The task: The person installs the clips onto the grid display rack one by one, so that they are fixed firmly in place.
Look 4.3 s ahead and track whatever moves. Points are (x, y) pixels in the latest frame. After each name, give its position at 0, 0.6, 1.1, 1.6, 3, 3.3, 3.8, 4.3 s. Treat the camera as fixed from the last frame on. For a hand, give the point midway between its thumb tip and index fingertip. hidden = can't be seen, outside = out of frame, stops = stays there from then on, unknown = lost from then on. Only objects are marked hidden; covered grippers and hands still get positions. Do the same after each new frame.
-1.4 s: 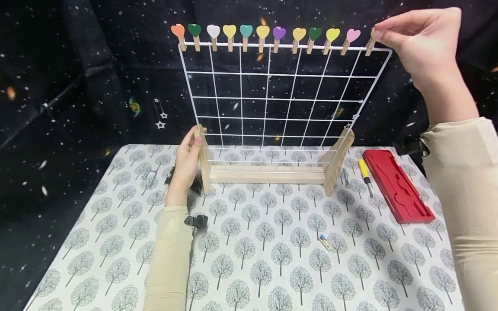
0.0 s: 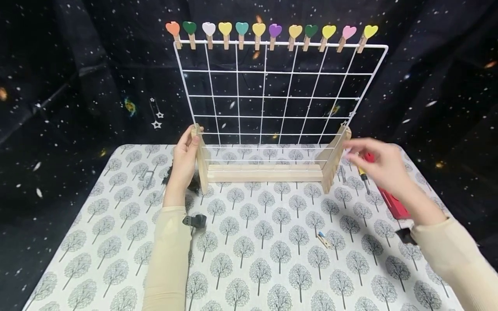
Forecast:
blue heart wooden clip: (323, 239) (323, 239) (323, 239) (331, 230) (407, 16) (398, 26) (394, 31) hidden
right hand: (339, 153) (319, 229) (315, 234) (325, 229) outside (401, 11) (397, 14) unknown

